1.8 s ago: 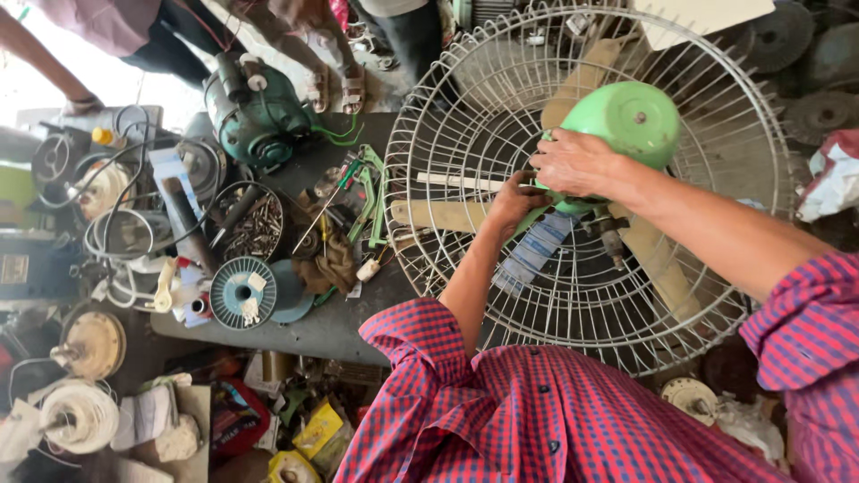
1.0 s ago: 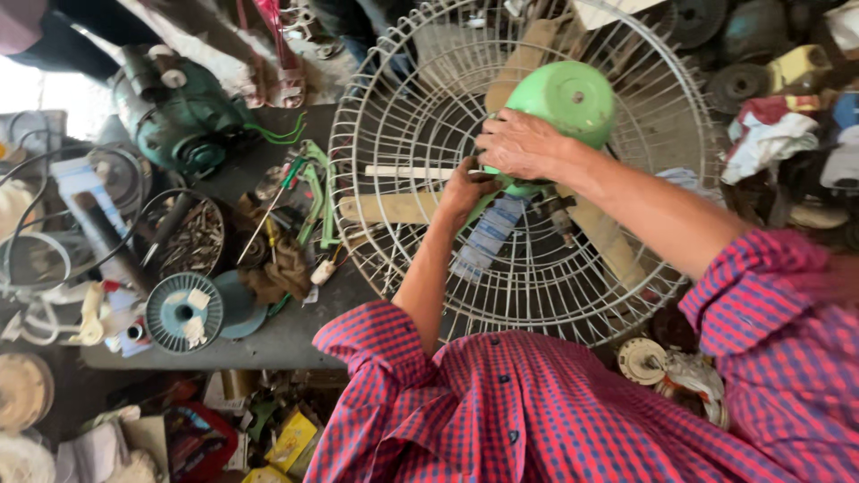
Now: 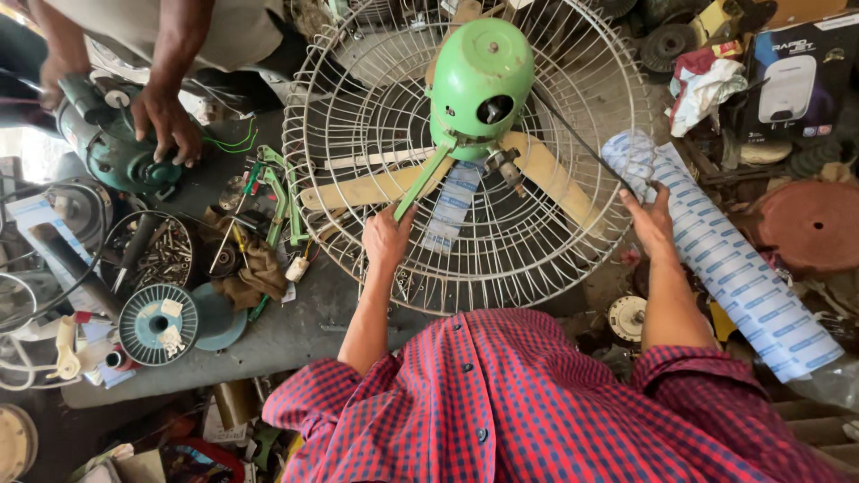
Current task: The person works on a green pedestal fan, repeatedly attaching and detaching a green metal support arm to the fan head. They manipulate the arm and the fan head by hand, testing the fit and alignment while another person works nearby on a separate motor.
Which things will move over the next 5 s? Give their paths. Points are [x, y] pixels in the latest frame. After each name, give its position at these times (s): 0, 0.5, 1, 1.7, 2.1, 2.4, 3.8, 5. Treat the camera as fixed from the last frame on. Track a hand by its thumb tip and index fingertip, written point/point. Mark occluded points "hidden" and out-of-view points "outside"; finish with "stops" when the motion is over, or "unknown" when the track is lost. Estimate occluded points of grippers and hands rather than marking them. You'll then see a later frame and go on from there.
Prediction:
green fan with wire cage: [467, 137] [464, 149] [465, 175] [466, 189] [430, 198] [435, 192] [457, 165] [463, 159]
left hand: [415, 207]/[400, 203] [396, 215]/[382, 212] [374, 258]/[329, 228] [387, 303]/[322, 290] [473, 321]/[438, 297] [510, 308]/[491, 297] [298, 301]/[286, 294] [289, 290]/[286, 289]
right hand: [622, 193]/[657, 182] [614, 232]/[651, 212] [605, 285]/[632, 263] [623, 296]/[647, 271] [634, 241]/[648, 225] [632, 240]/[641, 206] [632, 199]/[635, 184] [588, 188]/[589, 176]

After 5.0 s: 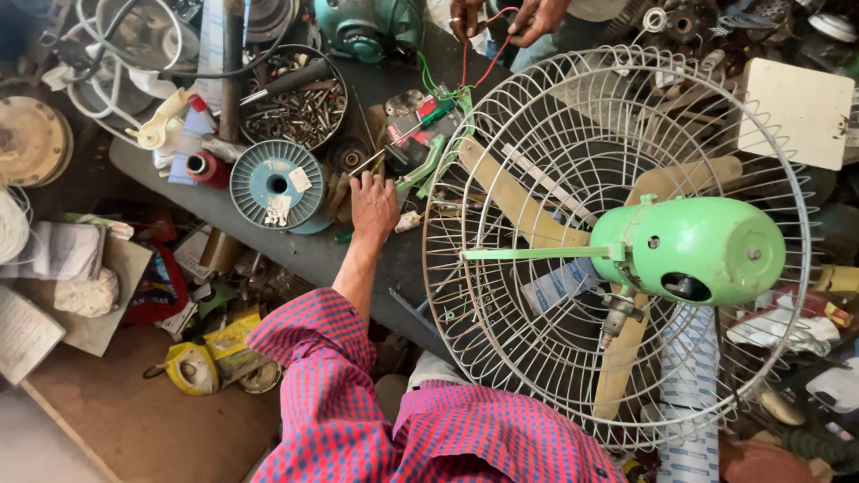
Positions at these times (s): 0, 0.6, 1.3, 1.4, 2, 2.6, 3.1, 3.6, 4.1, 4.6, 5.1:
green fan with wire cage: [623, 246] [608, 267] stops
green metal support arm: [421, 168] [395, 133] [379, 151] [376, 163] [377, 197] [520, 272] outside outside outside [697, 451] [705, 452]
left hand: [390, 191]/[387, 186] [395, 181]/[398, 172] [397, 197]/[400, 181] [394, 209]/[400, 194] [401, 232]/[407, 217] [513, 327]/[522, 310] outside/[634, 480] outside/[648, 476] outside/[665, 466] outside/[655, 451] outside/[681, 453]
right hand: [688, 371]/[698, 363] [675, 351]/[683, 344] [683, 358]/[691, 352] [685, 360]/[693, 355] [709, 391]/[717, 387] [735, 459]/[752, 456] outside outside outside outside/[753, 471] [711, 478]/[710, 438]

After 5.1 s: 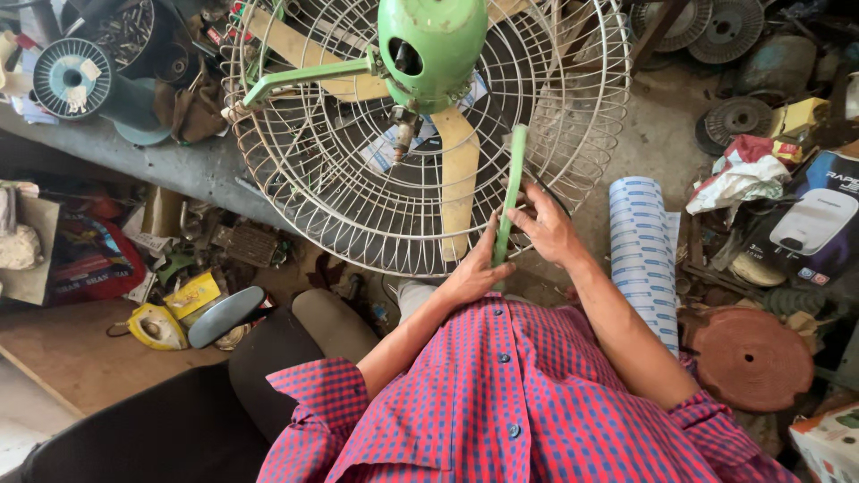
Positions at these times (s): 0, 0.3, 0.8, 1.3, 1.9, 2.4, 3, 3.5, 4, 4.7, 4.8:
green metal support arm: [510, 199] [504, 191] [512, 172] [535, 194] [521, 189] [500, 169] [497, 160] [480, 153] [501, 142] stops
left hand: [512, 266]/[494, 210] [507, 258]/[508, 230] [474, 238]/[483, 214] [464, 193]/[467, 164] [475, 143]/[494, 138] [468, 117]/[484, 125] [483, 126]/[479, 106] [470, 114]/[468, 99] stops
right hand: [508, 213]/[508, 182] [504, 189]/[497, 165] [524, 163]/[524, 138] [568, 201]/[570, 198] [556, 233]/[560, 219] [509, 220]/[523, 207] [506, 202]/[514, 182] [484, 187]/[478, 179] [522, 168]/[511, 166] [528, 185]/[516, 175] [532, 183]/[518, 173]

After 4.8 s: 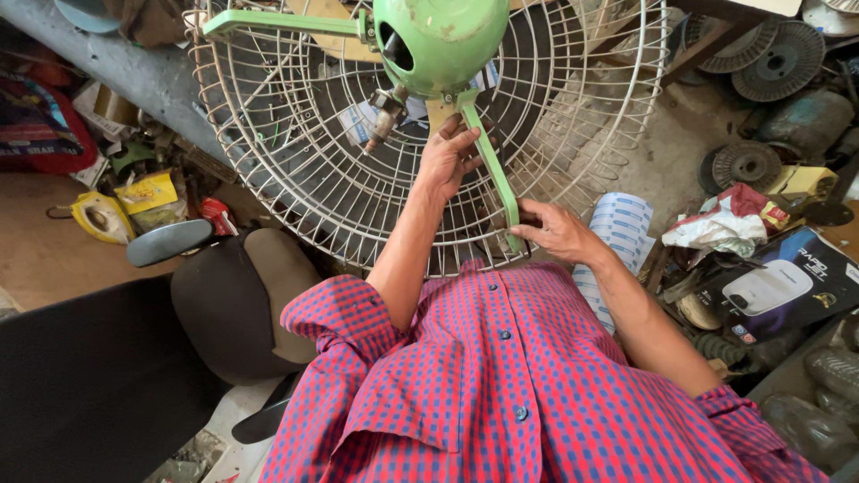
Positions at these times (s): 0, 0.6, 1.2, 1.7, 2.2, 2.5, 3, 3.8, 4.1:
green metal support arm: [494, 169] [480, 176] [445, 160] [448, 167] [449, 179] [454, 177] [447, 177] [420, 222] [402, 220]
left hand: [476, 134]/[475, 113] [460, 146]/[453, 118] [410, 141]/[388, 116] [418, 153]/[397, 131] [414, 169]/[393, 146] [423, 168]/[401, 145] [414, 168]/[391, 149] [383, 189]/[395, 167] [367, 186]/[396, 169]
right hand: [511, 232]/[501, 213] [515, 262]/[519, 224] [511, 221]/[521, 170] [621, 172]/[626, 154] [777, 66]/[797, 43] [630, 137]/[629, 114] [504, 214]/[517, 196] [502, 221]/[500, 170] [498, 241]/[484, 187]

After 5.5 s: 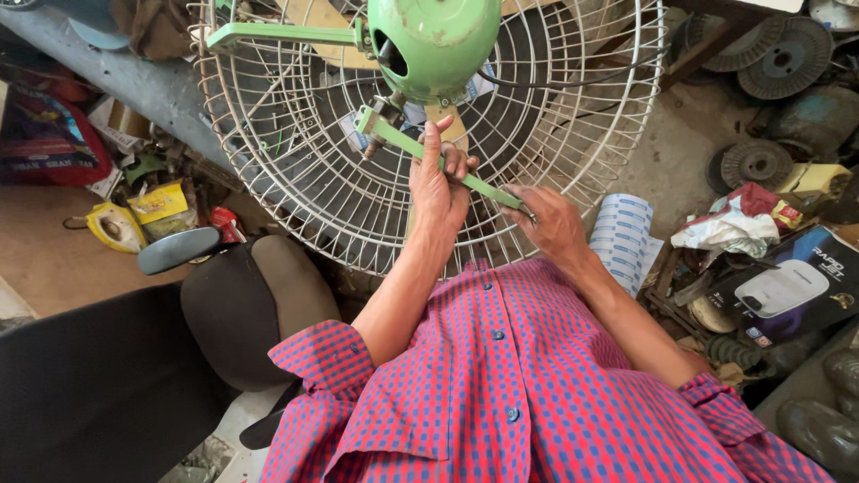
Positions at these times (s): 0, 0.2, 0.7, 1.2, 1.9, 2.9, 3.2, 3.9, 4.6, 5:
green metal support arm: [443, 164] [444, 162] [395, 199] [358, 254] [360, 266] [362, 258] [366, 258] [397, 181] [414, 175] [479, 169]
left hand: [426, 127]/[449, 121] [433, 131]/[446, 119] [417, 207]/[425, 191] [407, 254]/[406, 242] [421, 293]/[405, 240] [428, 277]/[399, 223] [434, 283]/[405, 226] [442, 267]/[414, 223] [439, 255]/[424, 221] [455, 233]/[462, 210]
right hand: [503, 214]/[508, 187] [500, 223]/[505, 198] [483, 253]/[481, 227] [430, 286]/[431, 264] [432, 294]/[424, 273] [437, 273]/[432, 252] [437, 289]/[428, 255] [449, 267]/[444, 241] [455, 268]/[450, 235] [500, 253]/[503, 224]

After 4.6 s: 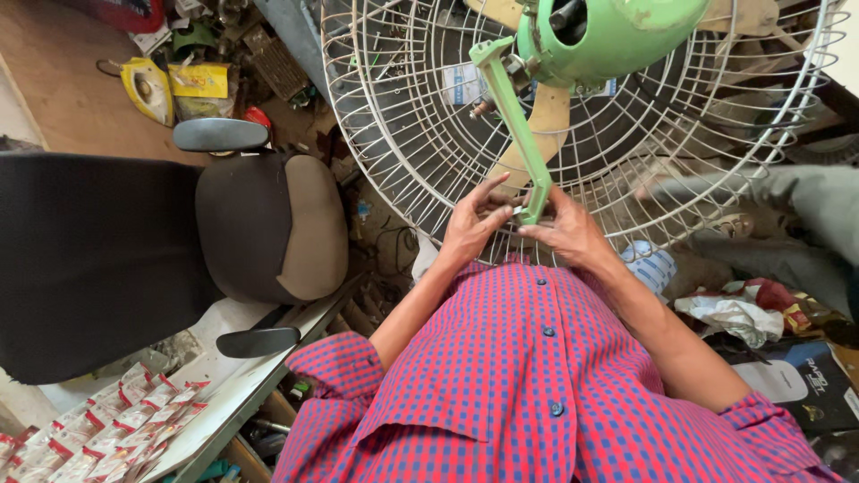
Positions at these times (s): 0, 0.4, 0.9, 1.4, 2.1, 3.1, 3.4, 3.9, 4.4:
green metal support arm: [517, 126] [582, 142] [593, 146] [619, 149] [691, 128] [752, 168] [746, 170] [703, 159] [698, 155]
left hand: [509, 213]/[507, 175] [520, 204]/[534, 184] [558, 202]/[530, 186] [563, 198]/[538, 184] [561, 204]/[549, 190] [579, 188]/[566, 188] [579, 185]/[563, 187] [578, 187]/[563, 183] [576, 187]/[565, 180]
right hand: [522, 231]/[527, 198] [570, 232]/[583, 204] [590, 232]/[603, 204] [597, 226]/[612, 204] [603, 225]/[629, 201] [633, 243]/[656, 228] [626, 245]/[647, 232] [611, 237]/[627, 222] [616, 230]/[628, 206]

